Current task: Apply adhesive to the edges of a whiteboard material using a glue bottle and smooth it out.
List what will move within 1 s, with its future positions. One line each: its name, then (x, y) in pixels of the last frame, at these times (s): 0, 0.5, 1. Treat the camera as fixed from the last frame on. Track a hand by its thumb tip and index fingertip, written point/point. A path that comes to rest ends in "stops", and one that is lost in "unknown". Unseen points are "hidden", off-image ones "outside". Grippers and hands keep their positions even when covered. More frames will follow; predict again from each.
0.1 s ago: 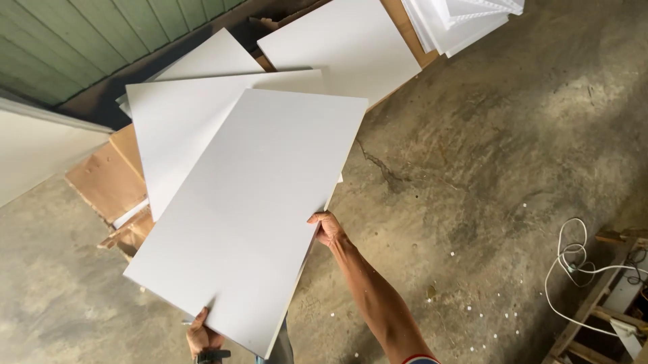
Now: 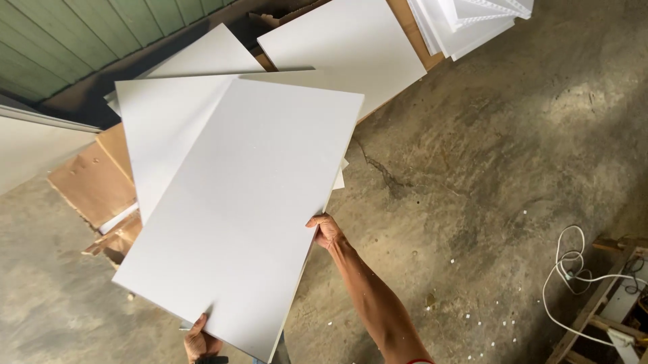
large white rectangular board: (243, 206) (227, 131) (225, 127)
left hand: (205, 314)/(204, 304) (205, 254)/(222, 258) (228, 261)/(240, 263)
right hand: (308, 223)/(308, 216) (314, 160)/(322, 149) (353, 285)/(354, 272)

